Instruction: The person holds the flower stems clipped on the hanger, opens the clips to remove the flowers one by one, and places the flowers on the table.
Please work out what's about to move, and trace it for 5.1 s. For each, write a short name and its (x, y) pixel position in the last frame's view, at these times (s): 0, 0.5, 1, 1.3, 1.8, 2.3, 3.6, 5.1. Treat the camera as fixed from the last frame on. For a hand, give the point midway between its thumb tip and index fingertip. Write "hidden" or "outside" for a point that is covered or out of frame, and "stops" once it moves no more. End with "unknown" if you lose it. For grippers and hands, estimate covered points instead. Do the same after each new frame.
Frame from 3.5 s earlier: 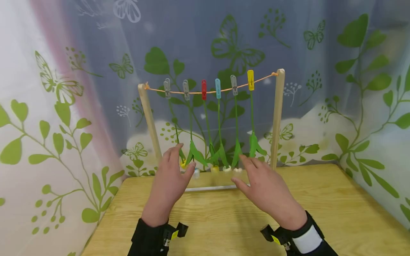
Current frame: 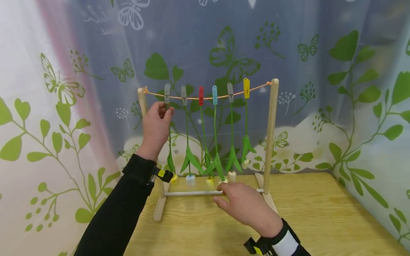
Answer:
yellow tulip with green stem: (170, 149) (171, 149) (168, 149) (170, 149) (169, 148) (169, 150) (170, 158) (179, 164)
gray clothespin: (167, 93) (167, 93) (167, 93) (167, 93) (167, 93) (167, 93) (168, 102) (173, 102)
left hand: (173, 109) (174, 110) (174, 110) (174, 110) (174, 111) (175, 111) (176, 116) (182, 124)
right hand: (215, 193) (214, 194) (219, 189) (220, 168) (212, 125) (194, 100) (171, 99) (175, 101)

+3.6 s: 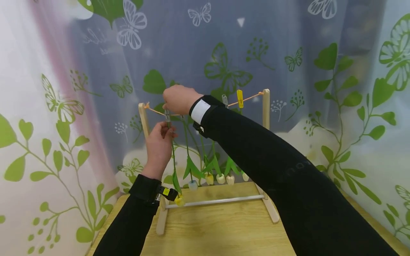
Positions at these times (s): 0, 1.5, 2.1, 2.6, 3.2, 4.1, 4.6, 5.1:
yellow tulip with green stem: (174, 167) (179, 172) (181, 164) (189, 162) (198, 158) (198, 160) (202, 159) (207, 157)
left hand: (174, 127) (181, 134) (185, 132) (188, 132) (191, 128) (185, 127) (183, 129) (181, 137)
right hand: (170, 110) (173, 113) (172, 97) (185, 125) (195, 154) (202, 169) (208, 169) (218, 166)

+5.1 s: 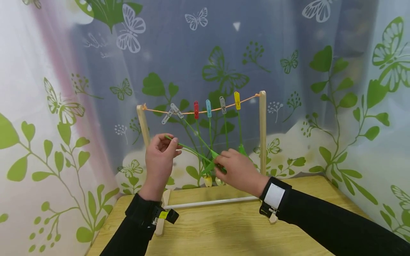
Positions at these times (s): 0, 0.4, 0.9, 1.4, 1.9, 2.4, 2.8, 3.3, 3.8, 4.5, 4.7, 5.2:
yellow tulip with green stem: (204, 158) (206, 162) (207, 167) (208, 171) (210, 160) (214, 157) (214, 157) (217, 157) (217, 160) (217, 162) (216, 164) (216, 169)
left hand: (178, 138) (181, 142) (180, 144) (179, 145) (174, 147) (180, 154) (184, 158) (185, 159) (185, 163) (186, 165) (186, 167) (184, 172)
right hand: (215, 167) (219, 169) (221, 178) (220, 181) (227, 166) (233, 159) (233, 158) (232, 157) (232, 159) (230, 162) (230, 163) (229, 168)

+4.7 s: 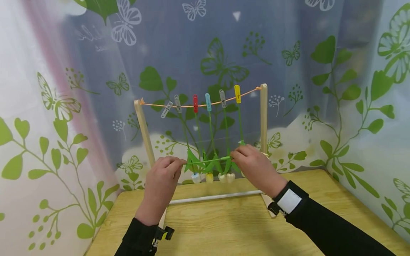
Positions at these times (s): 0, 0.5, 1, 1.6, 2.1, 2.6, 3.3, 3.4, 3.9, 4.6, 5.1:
yellow tulip with green stem: (217, 160) (216, 165) (216, 166) (218, 166) (219, 167) (215, 169) (217, 171) (217, 171) (216, 174) (217, 178) (218, 180)
left hand: (185, 163) (184, 168) (184, 170) (185, 171) (186, 172) (183, 172) (186, 175) (185, 176) (184, 178) (185, 180) (186, 182)
right hand: (230, 159) (229, 163) (229, 164) (230, 163) (232, 164) (229, 167) (230, 169) (230, 169) (227, 173) (227, 176) (227, 177)

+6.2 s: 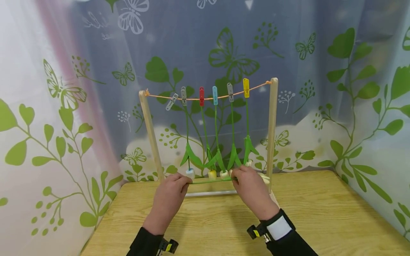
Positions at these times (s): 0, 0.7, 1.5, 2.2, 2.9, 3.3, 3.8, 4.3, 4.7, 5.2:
yellow tulip with green stem: (222, 181) (221, 186) (222, 192) (221, 197) (221, 201) (221, 203) (221, 206) (221, 207) stops
left hand: (192, 181) (193, 186) (195, 190) (195, 194) (196, 199) (196, 201) (197, 202) (197, 204) stops
right hand: (231, 178) (232, 184) (233, 188) (233, 193) (234, 196) (234, 198) (236, 199) stops

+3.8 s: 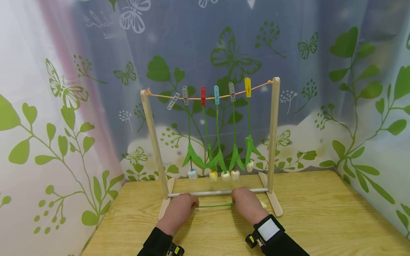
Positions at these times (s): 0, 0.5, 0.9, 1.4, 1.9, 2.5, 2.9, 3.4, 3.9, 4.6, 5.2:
left hand: (198, 202) (198, 204) (198, 206) (197, 206) (197, 206) (199, 204) (200, 203) (203, 202) (210, 194) (195, 152) (189, 127)
right hand: (237, 199) (237, 200) (236, 201) (237, 201) (236, 202) (232, 199) (229, 199) (228, 198) stops

